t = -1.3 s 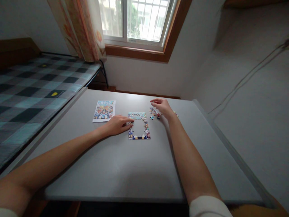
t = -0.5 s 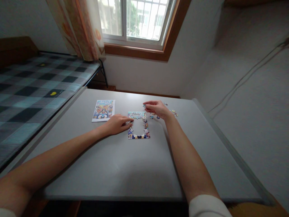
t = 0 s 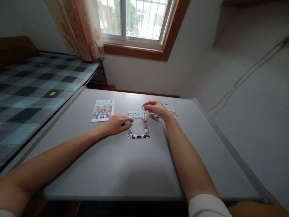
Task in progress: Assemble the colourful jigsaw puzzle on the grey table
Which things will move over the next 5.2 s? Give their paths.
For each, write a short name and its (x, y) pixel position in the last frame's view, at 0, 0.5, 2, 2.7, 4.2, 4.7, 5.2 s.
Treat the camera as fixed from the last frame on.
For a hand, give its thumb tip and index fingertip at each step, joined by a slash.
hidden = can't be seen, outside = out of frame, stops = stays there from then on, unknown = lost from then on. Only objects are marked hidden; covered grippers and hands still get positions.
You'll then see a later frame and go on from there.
small light blue jigsaw piece: (143, 107) (141, 108) (135, 113) stops
right hand: (143, 107)/(144, 107) (142, 109)/(142, 107) (136, 113)/(133, 113) stops

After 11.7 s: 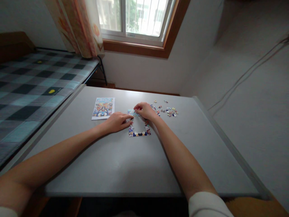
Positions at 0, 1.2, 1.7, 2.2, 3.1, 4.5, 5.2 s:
right hand: (136, 111)/(134, 110) (137, 112)/(133, 112) (138, 112)/(133, 114) (139, 111)/(133, 111) (138, 110)/(132, 112) (150, 113)/(145, 113) (155, 110)/(150, 109)

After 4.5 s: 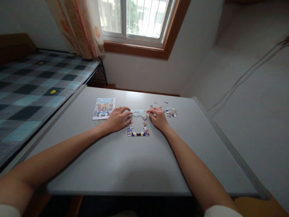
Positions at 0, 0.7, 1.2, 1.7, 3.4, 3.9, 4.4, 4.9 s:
small multicoloured jigsaw piece: hidden hidden hidden hidden hidden (171, 104) (143, 105) (137, 112)
right hand: (150, 113)/(146, 114) (155, 110)/(150, 110) (183, 107)/(178, 103) (180, 108)/(177, 106) unknown

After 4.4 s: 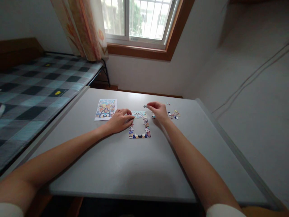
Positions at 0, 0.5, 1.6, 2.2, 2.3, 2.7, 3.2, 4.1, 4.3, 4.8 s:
small multicoloured jigsaw piece: (145, 107) (138, 113) (138, 115) (138, 114) (138, 115) (141, 110) (136, 113) (135, 114) (136, 116) (137, 116)
right hand: (147, 106)/(147, 106) (139, 112)/(137, 112) (139, 113)/(136, 114) (138, 114)/(136, 113) (138, 114)/(136, 113) (142, 110)/(140, 108) (137, 111)/(133, 109) (136, 113)/(132, 112) (139, 112)/(134, 110) (141, 115)/(135, 116)

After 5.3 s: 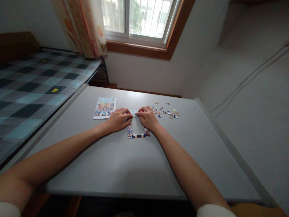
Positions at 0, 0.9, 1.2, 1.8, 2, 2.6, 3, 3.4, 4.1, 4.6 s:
left hand: (131, 120)/(133, 118) (131, 120)/(133, 118) (131, 120)/(133, 118) (133, 122)/(136, 116) (133, 122)/(136, 116) (133, 122)/(137, 116) (133, 121)/(136, 116) (133, 121)/(135, 116) (128, 116)/(129, 114) (129, 117)/(131, 115)
right hand: (139, 115)/(134, 116) (140, 114)/(134, 115) (142, 112)/(135, 113) (144, 113)/(137, 114) (144, 113)/(137, 115) (142, 113)/(137, 116) (142, 113)/(136, 115) (141, 113)/(136, 116) (140, 113)/(134, 115) (147, 112)/(139, 111)

